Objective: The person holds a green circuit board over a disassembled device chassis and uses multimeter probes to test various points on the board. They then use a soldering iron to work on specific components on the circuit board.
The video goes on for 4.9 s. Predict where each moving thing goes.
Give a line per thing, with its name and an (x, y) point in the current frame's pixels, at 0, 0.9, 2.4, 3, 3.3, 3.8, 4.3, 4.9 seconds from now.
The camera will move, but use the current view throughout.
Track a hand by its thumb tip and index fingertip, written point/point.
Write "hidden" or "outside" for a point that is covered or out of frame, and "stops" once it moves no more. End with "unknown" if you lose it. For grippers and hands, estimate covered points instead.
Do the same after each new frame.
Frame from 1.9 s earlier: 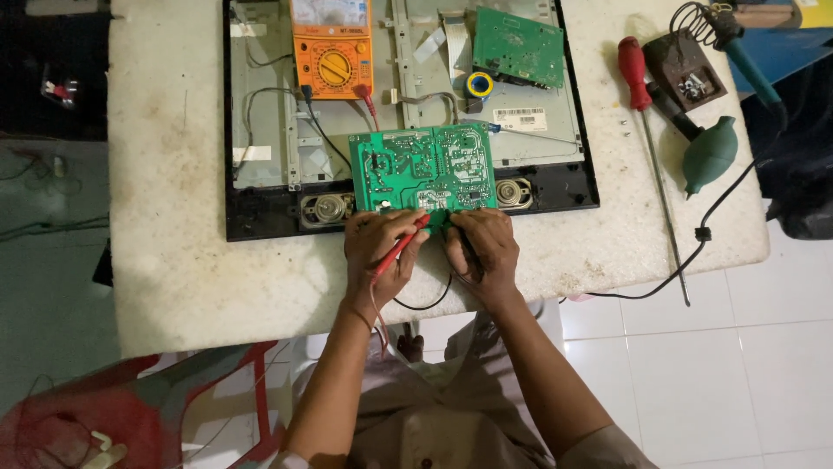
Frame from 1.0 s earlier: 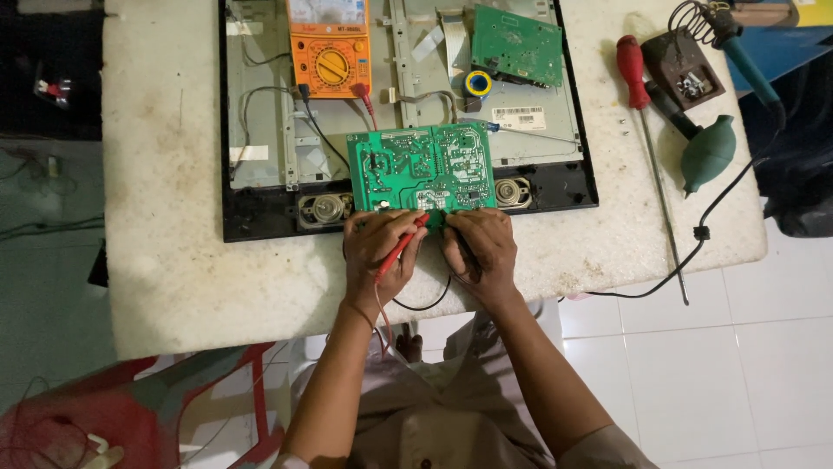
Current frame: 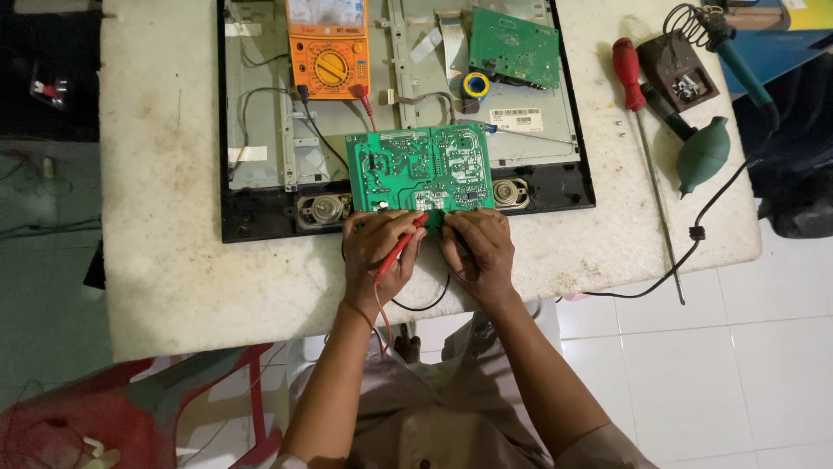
black multimeter probe: (463, 249) (463, 248) (462, 245) (464, 245) (464, 244) (464, 244) (466, 245) (469, 220)

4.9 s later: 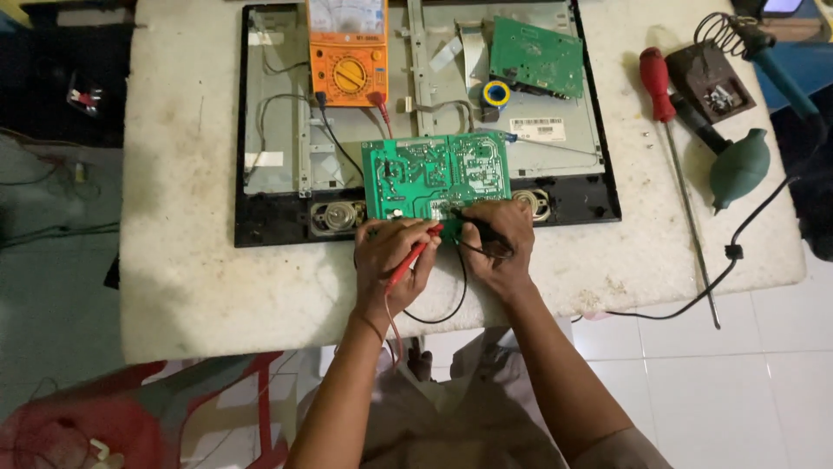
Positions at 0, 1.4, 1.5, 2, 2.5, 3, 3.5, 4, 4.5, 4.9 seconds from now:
black multimeter probe: (485, 231) (482, 229) (481, 228) (480, 226) (500, 223) (501, 224) (507, 226) (510, 226) (503, 225) (512, 229)
left hand: (437, 237)/(430, 242) (436, 234)/(429, 242) (437, 234)/(430, 242) (439, 235)/(431, 241) (437, 235)/(430, 240) (438, 239)/(432, 247) (438, 240)/(437, 226) (439, 240)/(434, 231) (441, 242)/(431, 245) (439, 240)/(429, 245)
right hand: (462, 223)/(460, 213) (462, 219)/(461, 209) (461, 219)/(460, 209) (462, 219)/(461, 208) (489, 214)/(487, 206) (488, 214)/(488, 207) (496, 214)/(489, 204) (500, 209)/(493, 202) (486, 216)/(487, 205) (492, 214)/(492, 208)

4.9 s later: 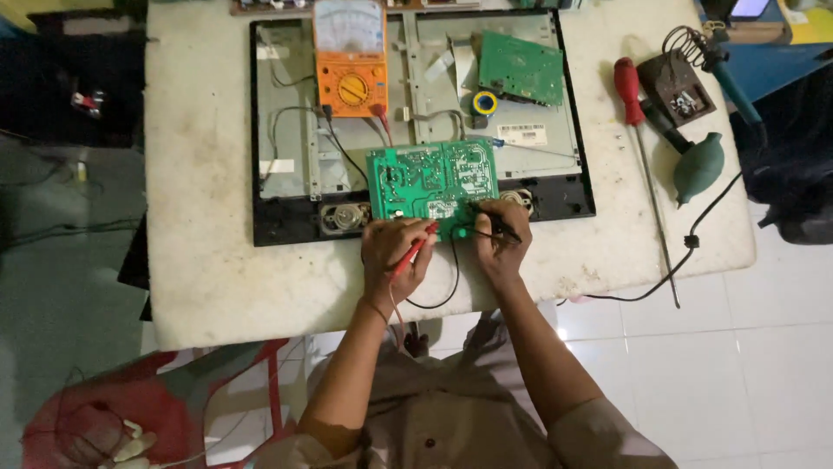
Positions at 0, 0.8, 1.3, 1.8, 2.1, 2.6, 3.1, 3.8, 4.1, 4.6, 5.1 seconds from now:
black multimeter probe: (497, 224) (496, 224) (496, 224) (499, 224) (495, 222) (494, 220) (503, 220) (516, 219) (516, 219) (515, 213) (510, 210)
right hand: (480, 211)/(480, 206) (480, 212)/(479, 206) (480, 213)/(479, 207) (483, 212)/(485, 207) (477, 211)/(479, 207) (479, 209)/(481, 205) (489, 205)/(491, 203) (502, 204)/(505, 200) (504, 204)/(506, 201) (511, 197)/(511, 190) (500, 195)/(505, 185)

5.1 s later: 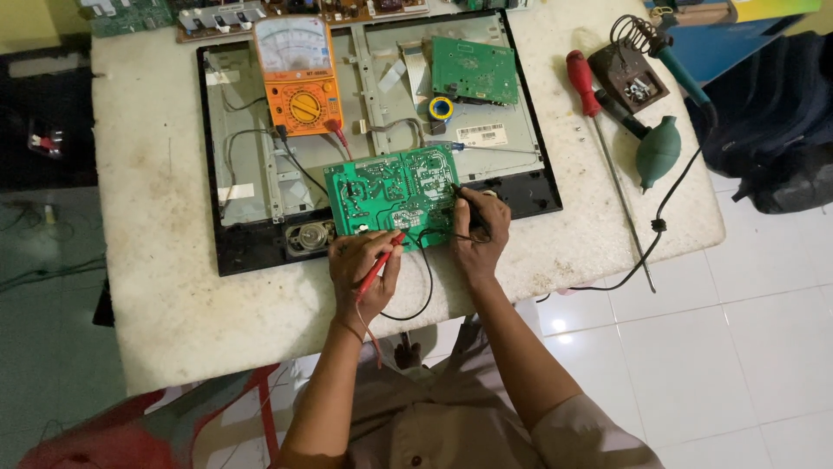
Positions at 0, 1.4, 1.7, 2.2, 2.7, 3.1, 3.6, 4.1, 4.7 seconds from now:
black multimeter probe: (474, 214) (472, 212) (473, 212) (473, 212) (472, 212) (472, 212) (472, 212) (472, 212) (470, 196)
right hand: (463, 199)/(465, 189) (459, 198)/(460, 188) (459, 197)/(460, 189) (459, 198)/(461, 188) (460, 198)/(462, 190) (459, 197)/(461, 190) (458, 196)/(464, 193) (460, 197)/(462, 189) (455, 180)/(458, 171)

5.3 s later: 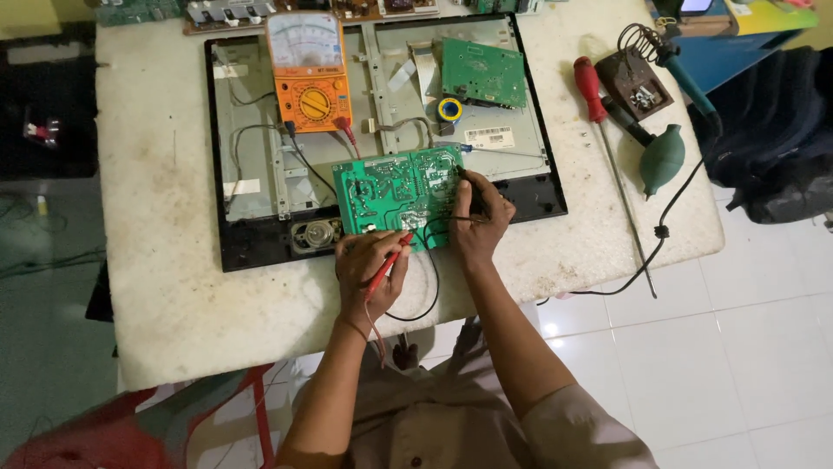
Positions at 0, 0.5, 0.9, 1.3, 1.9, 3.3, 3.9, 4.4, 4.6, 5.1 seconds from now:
red multimeter probe: (387, 266) (386, 267) (387, 266) (387, 266) (387, 266) (368, 271) (338, 264) (310, 276) stops
black multimeter probe: (475, 194) (473, 194) (473, 194) (473, 194) (474, 194) (485, 206) (481, 216) stops
left hand: (409, 244)/(402, 251) (408, 244)/(402, 251) (409, 245)/(403, 252) (409, 244)/(402, 251) (409, 244)/(403, 251) (390, 246)/(385, 252) (350, 242)/(346, 241) (320, 255)/(311, 252) (320, 255)/(311, 252) (327, 251)/(318, 250)
right hand: (470, 181)/(472, 172) (467, 182)/(469, 174) (466, 181)/(468, 172) (466, 181)/(468, 173) (465, 181)/(468, 174) (486, 187)/(484, 178) (461, 201)/(472, 188) (465, 210)/(487, 184) stops

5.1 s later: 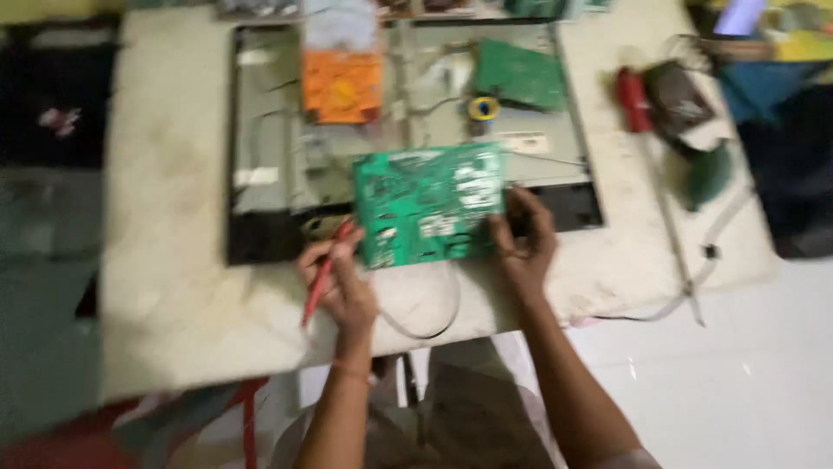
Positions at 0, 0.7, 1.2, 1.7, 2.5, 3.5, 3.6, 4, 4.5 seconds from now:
red multimeter probe: (323, 275) (363, 265) (360, 261) (333, 263) (353, 316) (380, 321) stops
black multimeter probe: (519, 221) (526, 238) (556, 256) (556, 256) (556, 256) (556, 256) (556, 256) (556, 256) hidden
teal soldering iron: (720, 86) (720, 86) (720, 86) (737, 73) (546, 244) (532, 235) (528, 232) (531, 237) (568, 262)
green rubber blower bulb: (705, 176) (705, 176) (705, 176) (705, 176) (790, 284) hidden hidden hidden hidden
left hand: (339, 251)/(329, 250) (340, 242)/(331, 243) (339, 245)/(331, 245) (338, 248)/(331, 243) (339, 311)/(358, 285) (380, 233)/(362, 197) (381, 228)/(360, 195) (383, 233)/(360, 199) (383, 234)/(355, 197)
right hand: (491, 216)/(516, 192) (503, 223)/(508, 193) (696, 162)/(687, 174) (800, 124)/(789, 118) (492, 263)/(523, 245) (493, 242)/(515, 238) (489, 238)/(510, 233) (512, 239)/(511, 226) (600, 283)/(576, 250)

